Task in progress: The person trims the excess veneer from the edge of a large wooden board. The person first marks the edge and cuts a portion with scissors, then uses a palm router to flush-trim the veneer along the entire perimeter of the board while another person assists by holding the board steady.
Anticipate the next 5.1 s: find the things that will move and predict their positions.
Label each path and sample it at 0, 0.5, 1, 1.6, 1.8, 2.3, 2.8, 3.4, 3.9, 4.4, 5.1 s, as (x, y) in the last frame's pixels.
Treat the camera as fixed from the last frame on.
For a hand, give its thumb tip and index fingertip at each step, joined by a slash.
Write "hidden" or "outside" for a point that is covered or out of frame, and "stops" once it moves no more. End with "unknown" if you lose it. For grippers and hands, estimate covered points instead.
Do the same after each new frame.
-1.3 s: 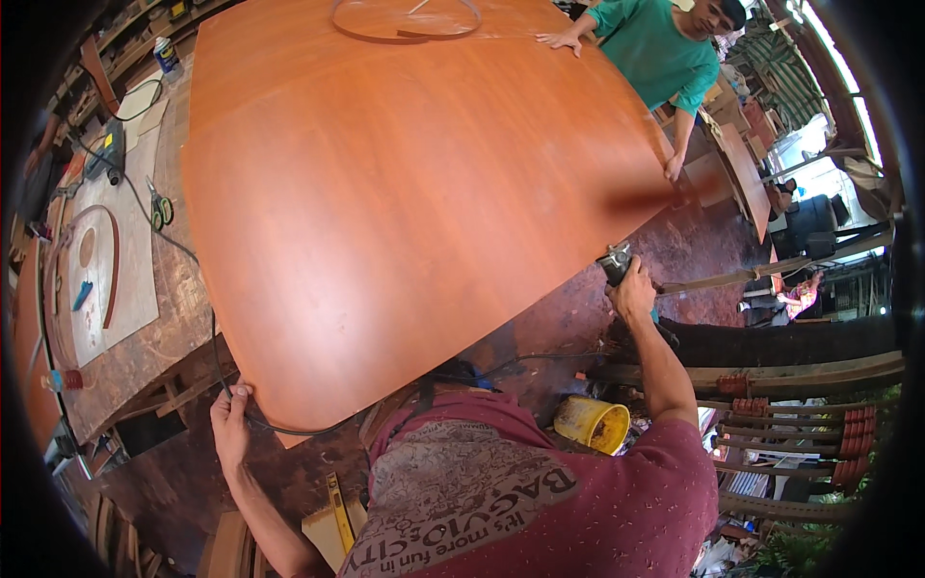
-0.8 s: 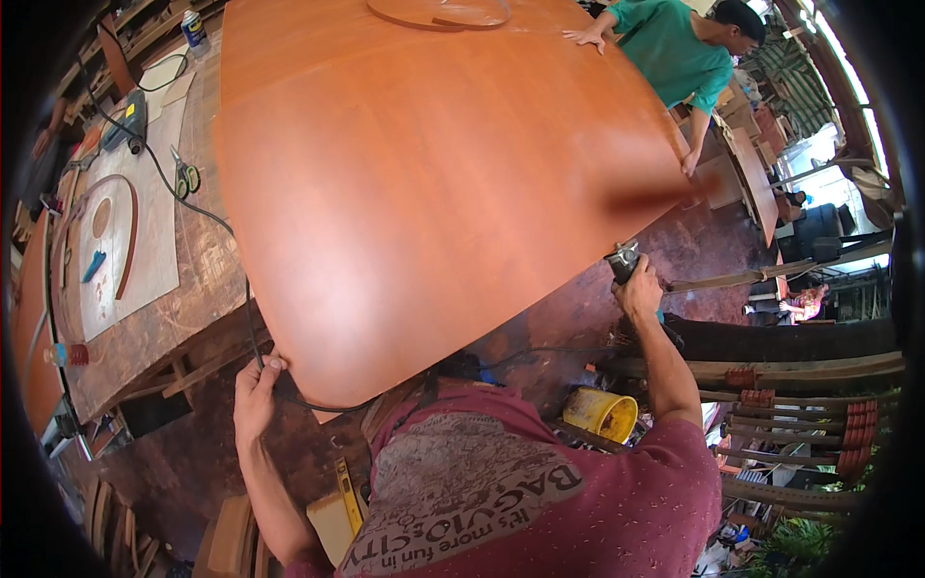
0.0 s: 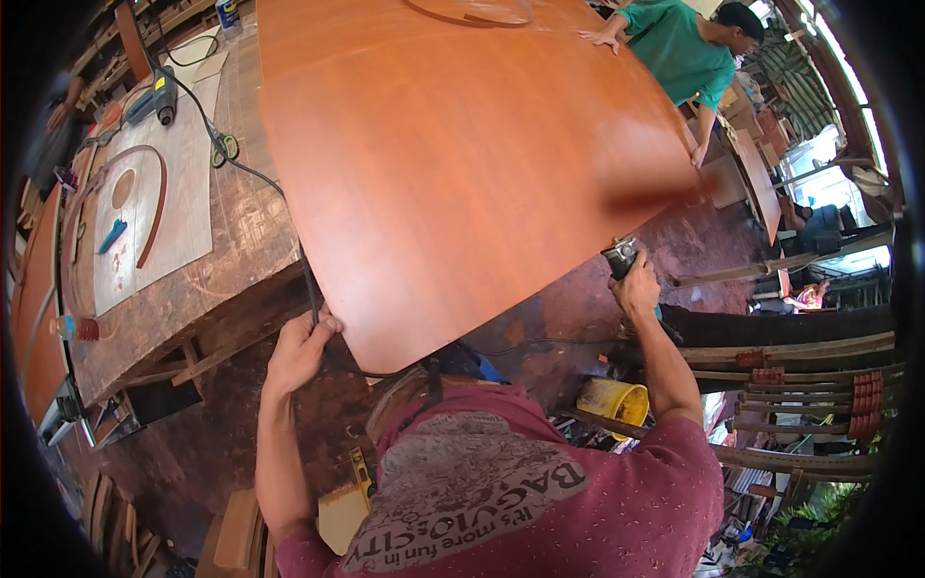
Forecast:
teal and silver palm router: (627, 269) (618, 274) (606, 282) (588, 300) (579, 309) (556, 327) (522, 341) (489, 361) (458, 381) (428, 396) (367, 421)
black power cord: (311, 292) (315, 291) (316, 289) (317, 290) (318, 291) (314, 291) (313, 281) (313, 274) (311, 271) (317, 278) (286, 276)
left hand: (331, 318)/(337, 327) (335, 319)/(338, 325) (335, 323)/(339, 330) (334, 327)/(341, 333) (333, 328)/(340, 336) (336, 328)/(339, 340) (334, 319)/(343, 330) (337, 308)/(348, 320) (340, 305)/(345, 315) (342, 301)/(349, 313) (308, 295)/(319, 303)
right hand: (614, 278)/(641, 250) (604, 285)/(634, 255) (593, 296)/(623, 264) (575, 313)/(608, 279) (566, 321)/(599, 288) (540, 337)/(579, 303) (506, 347)/(550, 322) (477, 379)/(517, 343) (444, 401)/(483, 364) (416, 417)/(452, 384) (356, 442)/(395, 416)

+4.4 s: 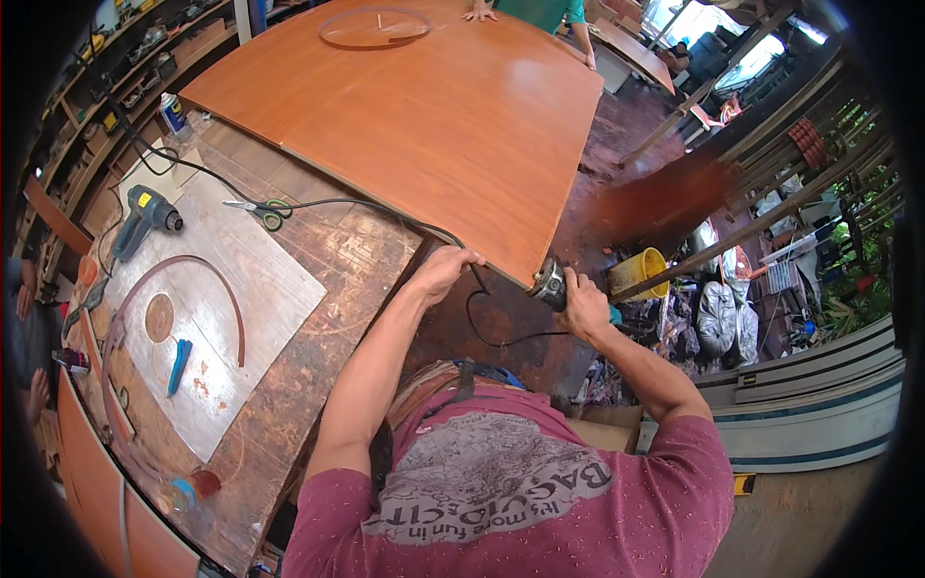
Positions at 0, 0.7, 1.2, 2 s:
teal and silver palm router: (558, 290) (537, 333) (470, 335) (368, 349)
black power cord: (455, 241) (416, 267) (346, 318) (346, 318)
left hand: (476, 252)/(483, 259) (440, 271)/(449, 275) (462, 372)/(438, 344) (413, 398)/(355, 392)
right hand: (559, 313)/(569, 268) (538, 358)/(554, 312) (457, 335)/(446, 297) (336, 348)/(326, 323)

